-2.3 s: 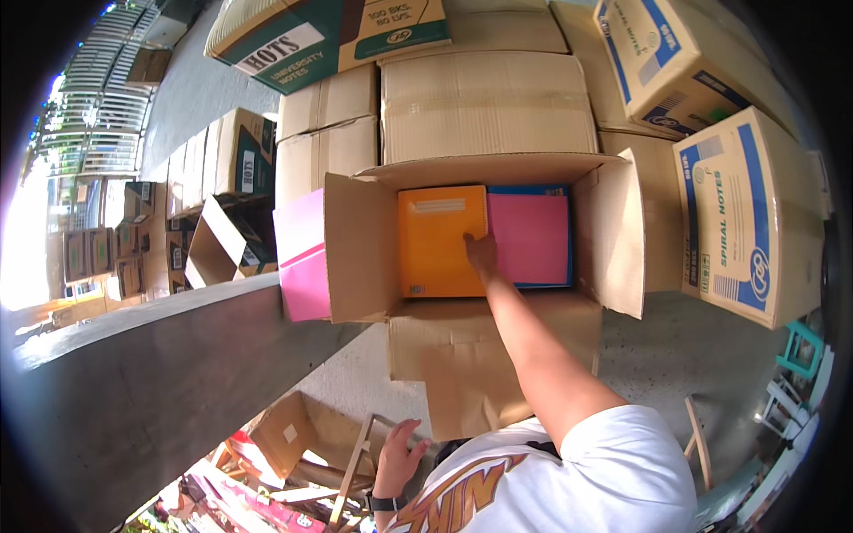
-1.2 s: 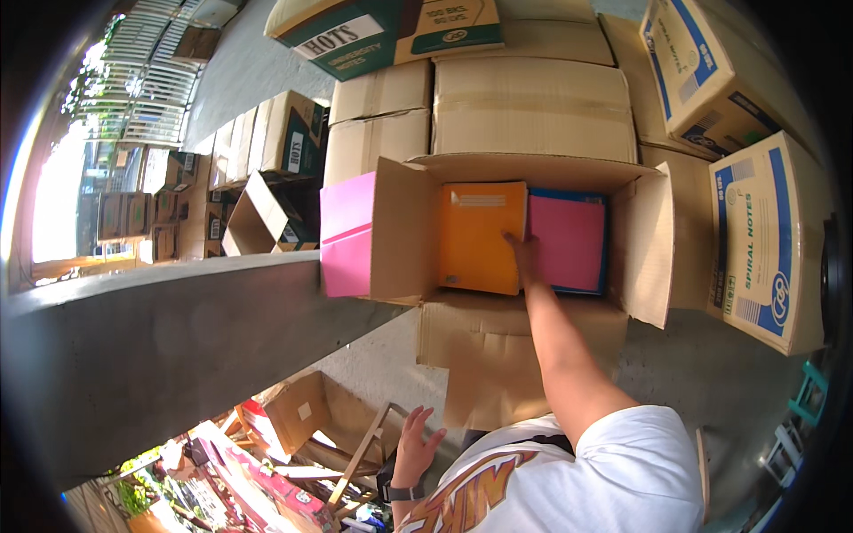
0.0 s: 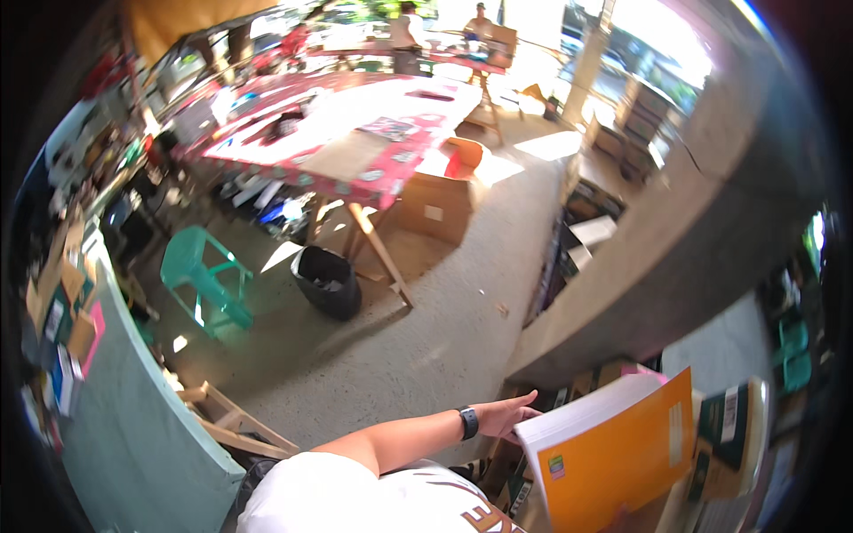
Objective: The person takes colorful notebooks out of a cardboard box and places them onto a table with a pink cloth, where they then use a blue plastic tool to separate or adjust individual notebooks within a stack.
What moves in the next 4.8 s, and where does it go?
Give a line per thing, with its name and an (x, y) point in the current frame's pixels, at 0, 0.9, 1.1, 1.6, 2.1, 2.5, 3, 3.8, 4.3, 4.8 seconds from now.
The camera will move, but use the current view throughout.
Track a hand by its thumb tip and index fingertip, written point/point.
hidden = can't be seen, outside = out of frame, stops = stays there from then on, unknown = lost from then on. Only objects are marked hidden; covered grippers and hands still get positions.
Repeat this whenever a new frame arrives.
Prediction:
stack of orange notebooks: (616, 450) (227, 244) (207, 222) (198, 157) (239, 119) (259, 119) (253, 112) hidden hidden hidden
left hand: (534, 390)/(548, 420) (210, 275)/(219, 272) (194, 261)/(205, 263) (194, 194)/(202, 194) (220, 125)/(227, 122) (253, 124)/(256, 130) (240, 133)/(238, 132) (361, 242)/(379, 232) (515, 360)/(529, 361) (536, 394)/(546, 393)
right hand: (607, 480)/(603, 463) (248, 240)/(254, 241) (223, 212)/(232, 220) (208, 139)/(215, 144) (270, 126)/(273, 123) (265, 137)/(268, 125) (257, 163)/(262, 160) (288, 363)/(305, 376) (451, 470)/(461, 475) (582, 513)/(586, 516)

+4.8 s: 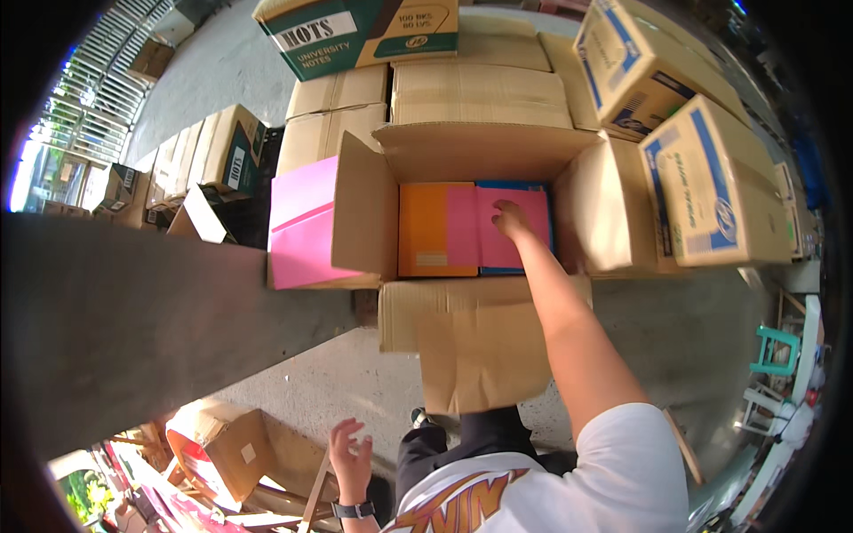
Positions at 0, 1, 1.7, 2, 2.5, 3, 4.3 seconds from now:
pink paper sheet: (496, 227) (315, 219) (303, 213) stops
stack of blue notebooks: (513, 185) (513, 185) (516, 230) (495, 235) (496, 226) (498, 224) (510, 239)
left hand: (363, 438)/(356, 426) (318, 260)/(328, 252) (298, 238)/(258, 229) (418, 313)/(407, 288) (457, 316)/(449, 301) (446, 316)/(438, 302) (441, 261)/(458, 256)
right hand: (492, 213)/(495, 201) (397, 178)/(401, 182) (543, 234)/(560, 228) (514, 224)/(527, 215) (509, 228)/(527, 218) (503, 220)/(520, 215) (557, 203)/(548, 206)

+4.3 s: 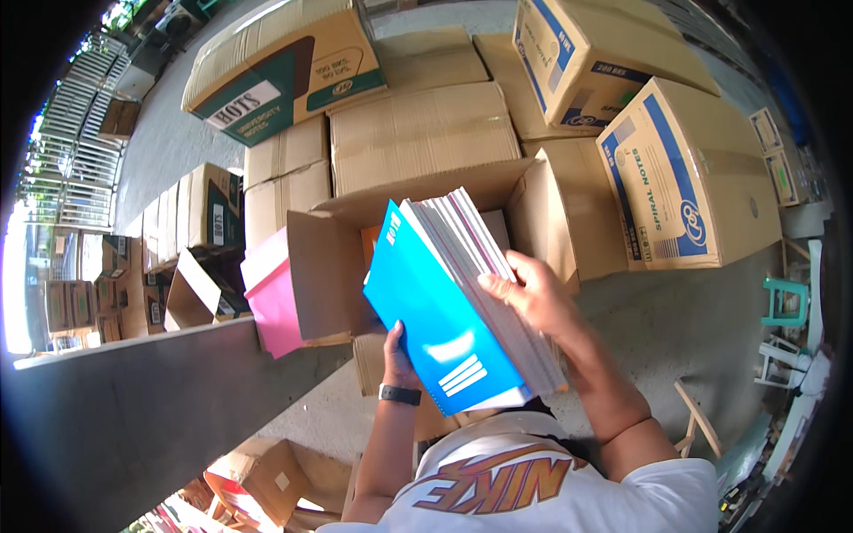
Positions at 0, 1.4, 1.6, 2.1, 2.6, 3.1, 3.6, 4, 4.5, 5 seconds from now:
stack of blue notebooks: (446, 309) (412, 365) (418, 355) (410, 352) (410, 363) (405, 361) (400, 365) (392, 367) (395, 367) (406, 359)
stack of orange notebooks: hidden (464, 317) (462, 311) (481, 258) (473, 263) (473, 263) (467, 262) (466, 259) stops
left hand: (399, 322)/(419, 308) (377, 397)/(393, 372) (387, 388)/(394, 367) (386, 385)/(393, 370) (379, 395)/(386, 382) (375, 395)/(386, 381) (372, 398)/(383, 384) (365, 399)/(375, 385) (367, 398)/(377, 385) (376, 391)/(384, 377)
right hand: (477, 281)/(479, 273) (443, 311)/(432, 320) (446, 299)/(441, 301) (513, 223)/(513, 220) (488, 248)/(499, 246) (481, 252)/(490, 249) (480, 253)/(490, 250) (480, 252)/(494, 250) (475, 255)/(490, 250) (466, 260)/(491, 245)

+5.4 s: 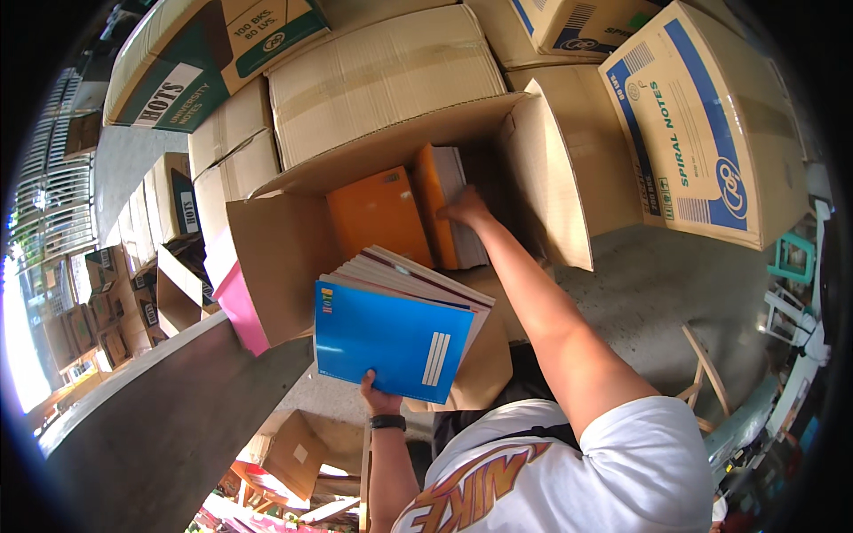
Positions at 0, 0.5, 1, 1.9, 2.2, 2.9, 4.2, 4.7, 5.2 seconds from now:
stack of blue notebooks: (395, 334) (400, 330) (370, 438) outside outside outside outside outside outside
stack of orange notebooks: (446, 207) (457, 205) (515, 212) outside outside outside outside outside outside
left hand: (368, 371)/(376, 351) (372, 372)/(379, 351) (370, 482)/(362, 454) outside outside outside outside outside outside
right hand: (439, 218)/(471, 186) (467, 215)/(485, 188) (579, 259)/(553, 222) outside outside outside outside outside outside

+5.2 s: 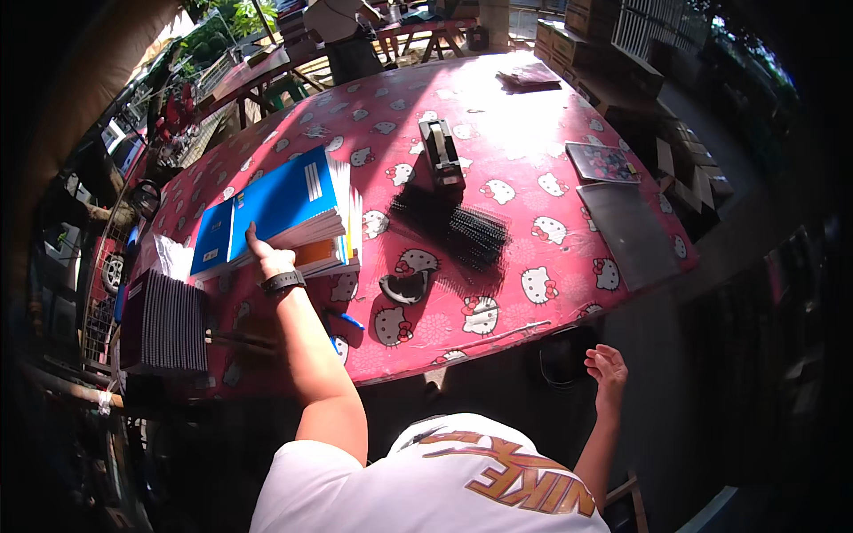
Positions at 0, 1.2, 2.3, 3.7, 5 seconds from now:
stack of orange notebooks: hidden (775, 324) (775, 324) (757, 327) (750, 327)
left hand: (252, 220)/(261, 231) (771, 308)/(771, 308) (778, 305)/(777, 304) (779, 326)/(776, 325) (778, 331)/(774, 328)
right hand: (598, 355)/(598, 347) (731, 444)/(730, 445) (775, 341)/(772, 341) (759, 327)/(756, 341) (754, 342)/(751, 343)

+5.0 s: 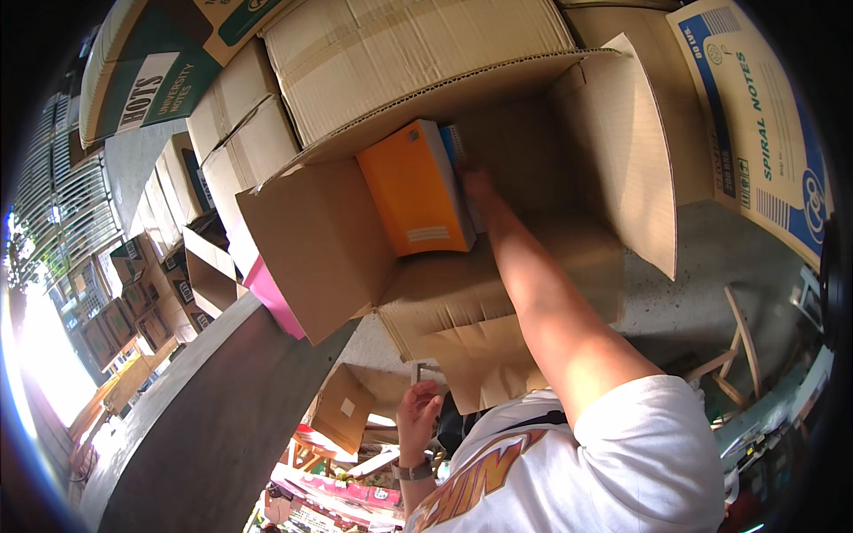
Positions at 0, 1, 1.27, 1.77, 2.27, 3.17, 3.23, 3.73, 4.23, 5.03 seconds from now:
stack of orange notebooks: (416, 189) (420, 198) (449, 235) (416, 313) (425, 317) (426, 317) (425, 318) (428, 317) (409, 437) (541, 515)
stack of blue notebooks: (452, 144) (452, 144) (452, 144) (452, 144) (452, 144) (433, 185) (431, 186) (433, 188) (494, 169) (395, 513)
left hand: (441, 397)/(432, 383) (405, 346)/(388, 323) (348, 257)/(368, 230) (393, 349)/(394, 331) (405, 356)/(410, 340) (416, 356)/(411, 337) (417, 356)/(412, 337) (424, 360)/(417, 338) (429, 462)/(415, 438) (560, 513)/(556, 507)
right hand: (452, 164)/(452, 159) (440, 190)/(450, 163) (526, 261)/(500, 173) (426, 297)/(428, 261) (449, 181)/(460, 176) (454, 176)/(457, 174) (453, 177)/(455, 175) (451, 178)/(454, 172) (524, 184)/(511, 168) outside/(393, 517)

